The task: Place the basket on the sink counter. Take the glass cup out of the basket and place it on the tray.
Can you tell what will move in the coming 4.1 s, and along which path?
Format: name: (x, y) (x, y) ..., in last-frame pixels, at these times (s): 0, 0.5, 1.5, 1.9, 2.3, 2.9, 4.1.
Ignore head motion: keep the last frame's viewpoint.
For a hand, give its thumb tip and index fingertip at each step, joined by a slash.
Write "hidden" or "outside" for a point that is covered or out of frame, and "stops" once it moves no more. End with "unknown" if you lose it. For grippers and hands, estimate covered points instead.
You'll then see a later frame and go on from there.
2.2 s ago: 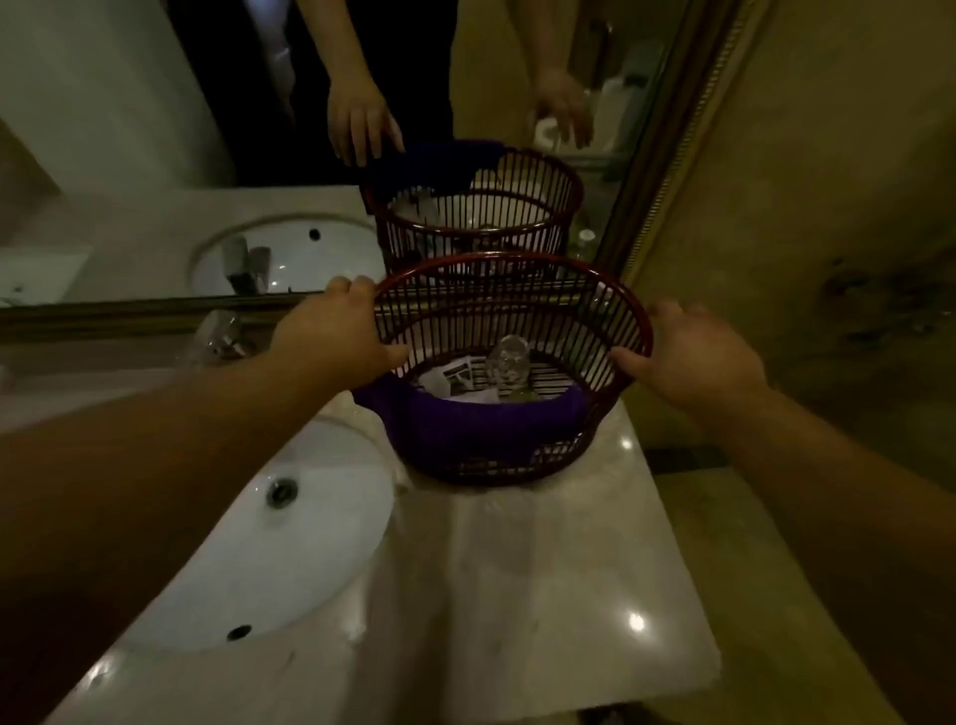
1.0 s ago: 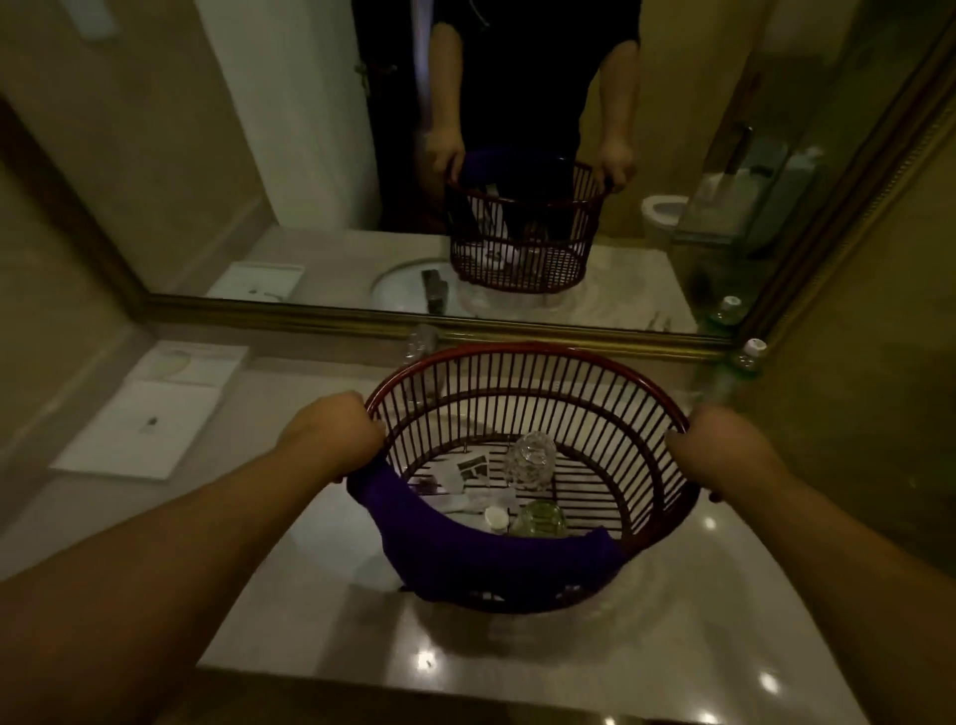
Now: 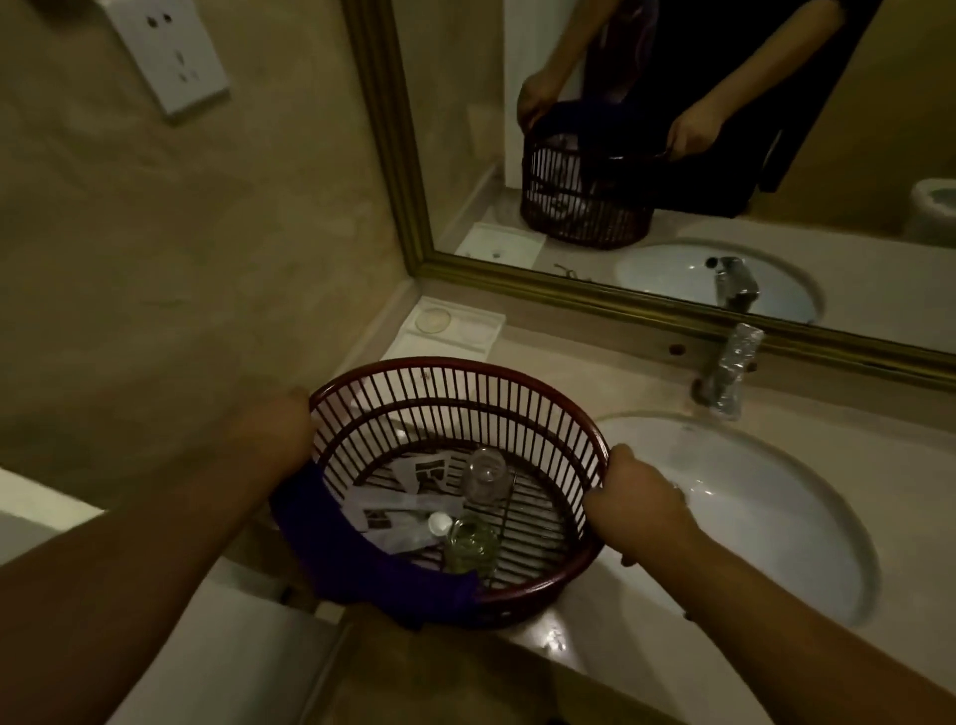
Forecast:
dark red plastic basket: (453, 490) (398, 480) (382, 478) (384, 479) (376, 476) (386, 477) (395, 467)
clear glass cup: (485, 475) (435, 469) (415, 458) stops
green glass cup: (472, 546) (417, 542) (400, 538) stops
long white toiletry packet: (391, 523) (339, 496) (315, 494) stops
long white toiletry packet: (406, 540) (361, 521) (337, 519) stops
long white toiletry packet: (403, 501) (360, 480) (348, 471) stops
small white sachet: (423, 474) (387, 457) (378, 456) stops
small round wrapped soap: (439, 525) (400, 514) (379, 503) stops
left hand: (310, 420)/(297, 416) (313, 382)/(322, 359) (351, 378)/(348, 359) (355, 368)/(349, 353) (363, 364)/(348, 358) (369, 369)/(354, 357) (387, 365)/(374, 356)
right hand: (593, 492)/(603, 475) (519, 506)/(537, 490) (466, 391)/(486, 394) (469, 398)/(482, 388) (444, 408)/(446, 365) (435, 384)/(450, 377) (401, 468)/(418, 432)

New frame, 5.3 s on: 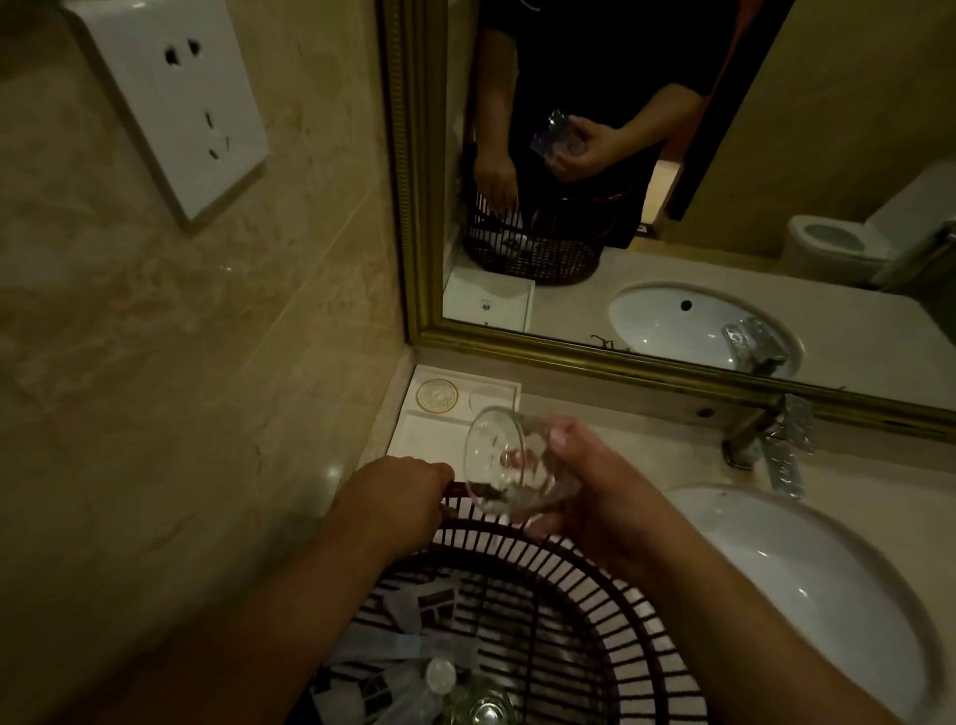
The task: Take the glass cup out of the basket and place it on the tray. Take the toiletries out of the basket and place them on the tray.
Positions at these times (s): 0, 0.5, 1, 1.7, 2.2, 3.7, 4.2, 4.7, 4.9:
dark red plastic basket: (500, 628) (508, 606) (474, 595) (512, 629) (505, 667) (500, 619) (495, 604) (502, 660) (497, 667)
clear glass cup: (515, 462) (445, 389) (431, 383) stops
green glass cup: (481, 707) (481, 707) (481, 707) (481, 707) outside (497, 397) (478, 395) (487, 394) (487, 394)
right hand: (542, 437)/(521, 428) (434, 397)/(454, 362) (437, 388)/(439, 351) (451, 383)/(446, 362) outside/(443, 690) (484, 408)/(496, 373) (492, 393)/(489, 369) (464, 465)/(483, 480) (438, 638)/(456, 642)

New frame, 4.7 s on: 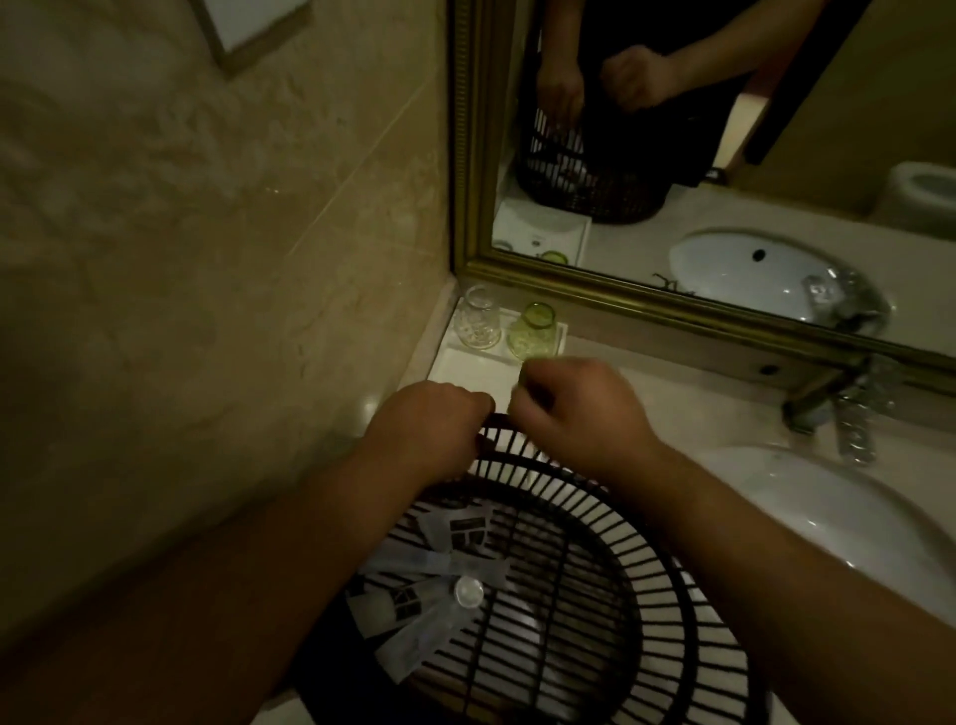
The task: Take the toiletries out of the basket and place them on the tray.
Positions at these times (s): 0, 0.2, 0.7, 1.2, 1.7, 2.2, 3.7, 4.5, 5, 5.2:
dark red plastic basket: (535, 590) (530, 597) (543, 599) (537, 600) (541, 582) (509, 544) (537, 601) (539, 577) (519, 549) (519, 544)
long white toiletry packet: (396, 604) (396, 604) (380, 612) (473, 531) (547, 315) (458, 363) hidden hidden (446, 384) (446, 384)
long white toiletry packet: (421, 638) (421, 638) (421, 638) (421, 638) (421, 638) (421, 638) (445, 574) (529, 319) (473, 373) (477, 392)
right hand: (512, 391)/(531, 410) (473, 561)/(491, 568) (423, 618)/(393, 586) (473, 559)/(442, 546) (546, 319)/(537, 312) (466, 369)/(466, 381) (446, 612)/(439, 589) (531, 322)/(522, 318) (486, 381)/(486, 390) (490, 398)/(492, 403)

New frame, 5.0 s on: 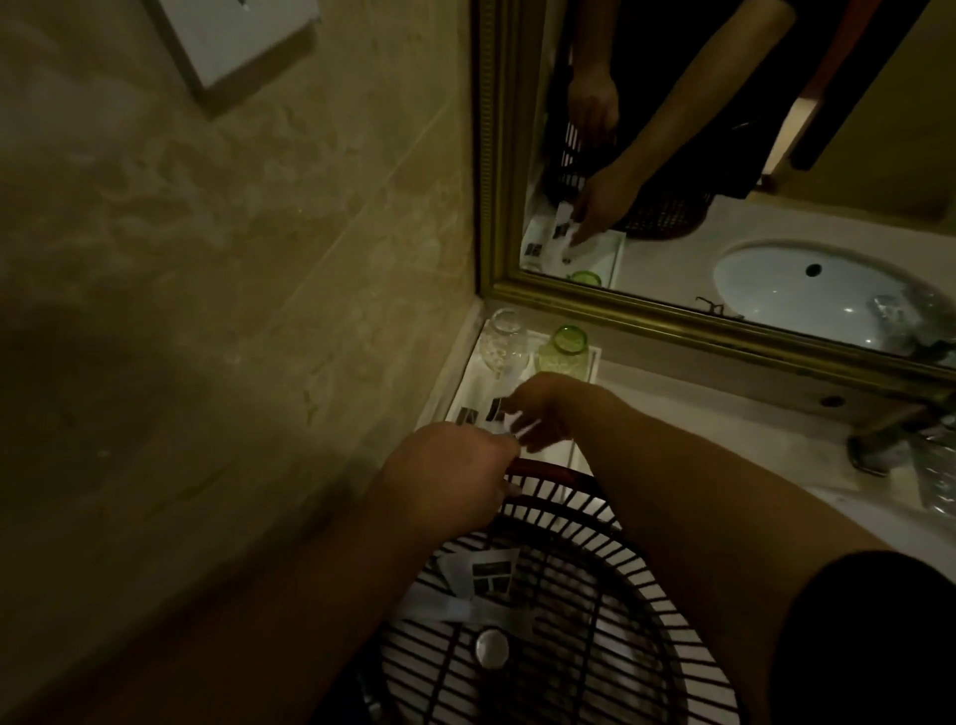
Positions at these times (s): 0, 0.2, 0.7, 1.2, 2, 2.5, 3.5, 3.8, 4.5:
dark red plastic basket: (545, 613) (545, 608) (546, 609) (545, 611) (549, 605) (551, 631) (570, 657) (564, 653) (571, 625)
long white toiletry packet: (497, 407) (501, 426) (499, 423) (502, 427) (490, 420) (496, 427) stops
long white toiletry packet: (463, 613) (463, 613) (463, 613) (463, 613) (463, 613) (463, 613) (431, 596) (527, 523) (549, 347)
right hand: (511, 413)/(511, 422) (515, 432)/(518, 435) (501, 443)/(500, 438) (510, 445)/(511, 443) (497, 448)/(494, 444) (515, 365)/(518, 374) (459, 618)/(453, 581) (526, 581)/(520, 527) (537, 349)/(538, 357)

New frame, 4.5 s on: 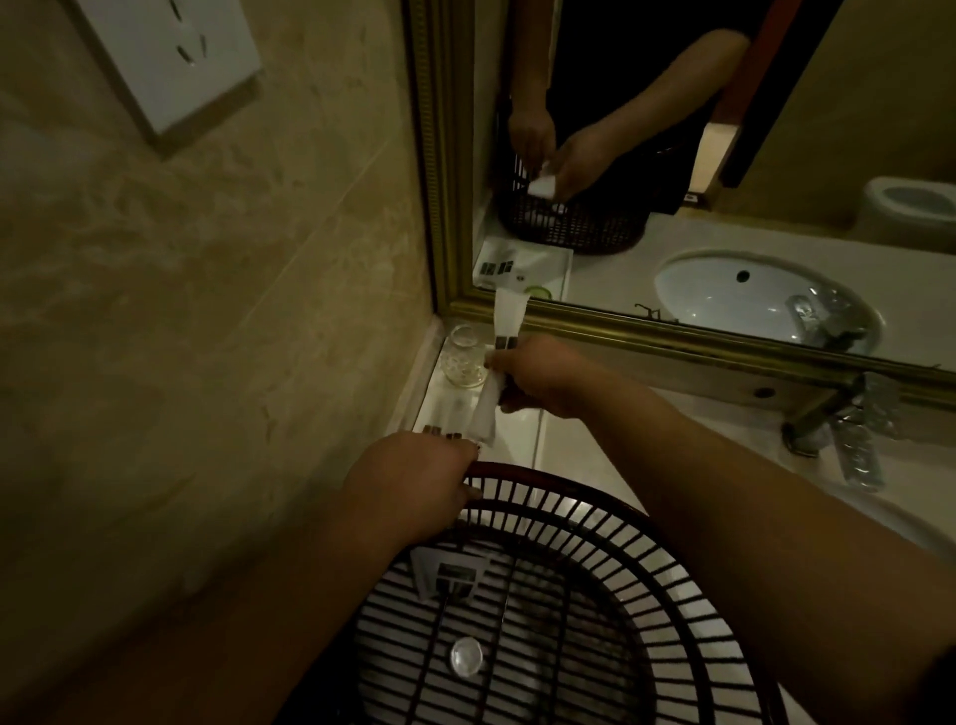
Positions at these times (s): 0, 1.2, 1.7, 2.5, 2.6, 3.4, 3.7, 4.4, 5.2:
dark red plastic basket: (535, 616) (515, 603) (535, 641) (532, 640) (532, 641) (518, 626) (520, 625) (535, 640) (517, 631)
long white toiletry packet: (500, 356) (467, 425) stops
small white sachet: (450, 576) (450, 576) (450, 576) (459, 554) (477, 522) (515, 451) stops
small round wrapped soap: (466, 656) (466, 656) (466, 656) (466, 656) (466, 656) (466, 656) (466, 656) (480, 580) (501, 460)
right hand: (489, 358)/(491, 366) (481, 414)/(484, 419) (434, 593)/(453, 599) (473, 582)/(492, 588) (491, 552)/(508, 569) (524, 485)/(535, 489) (520, 469)/(522, 464) (455, 669)/(446, 628) (522, 459)/(501, 455)

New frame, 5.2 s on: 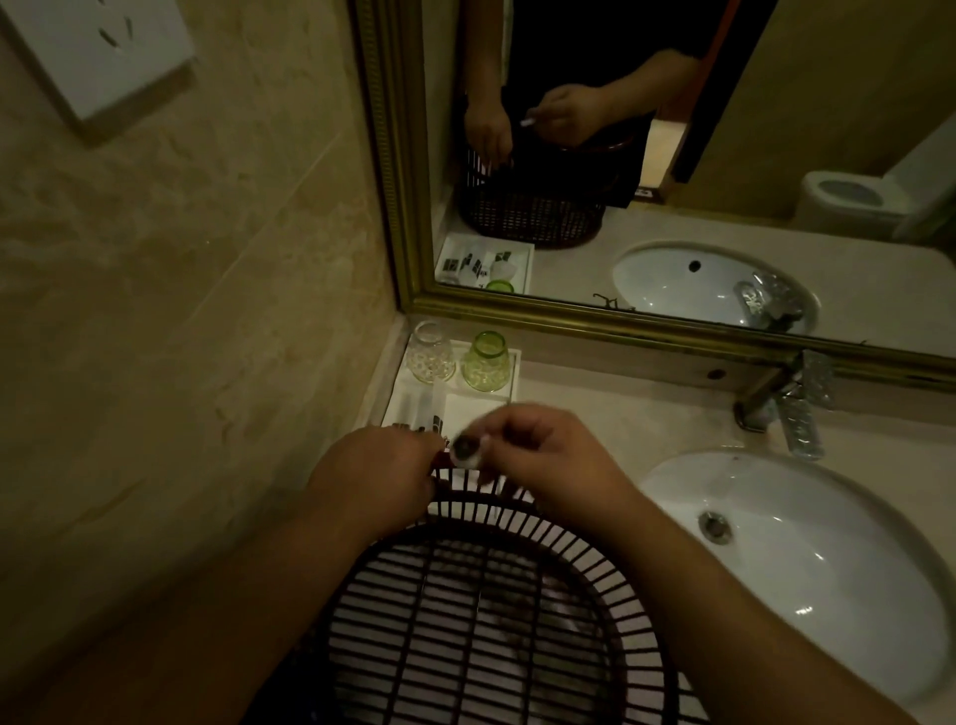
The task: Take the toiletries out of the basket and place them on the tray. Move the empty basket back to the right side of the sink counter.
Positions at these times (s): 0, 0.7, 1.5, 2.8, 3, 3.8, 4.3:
dark red plastic basket: (490, 616) (490, 594) (493, 584) (481, 613) (473, 621) (488, 628) (489, 631)
small round wrapped soap: (466, 448) (480, 412) (474, 414) (491, 409) stops
right hand: (486, 446)/(465, 444) (519, 429)/(509, 416) (477, 433)/(471, 413) (480, 472)/(469, 465) (480, 477)/(480, 477) (691, 629)/(685, 629) (700, 628)/(689, 631)

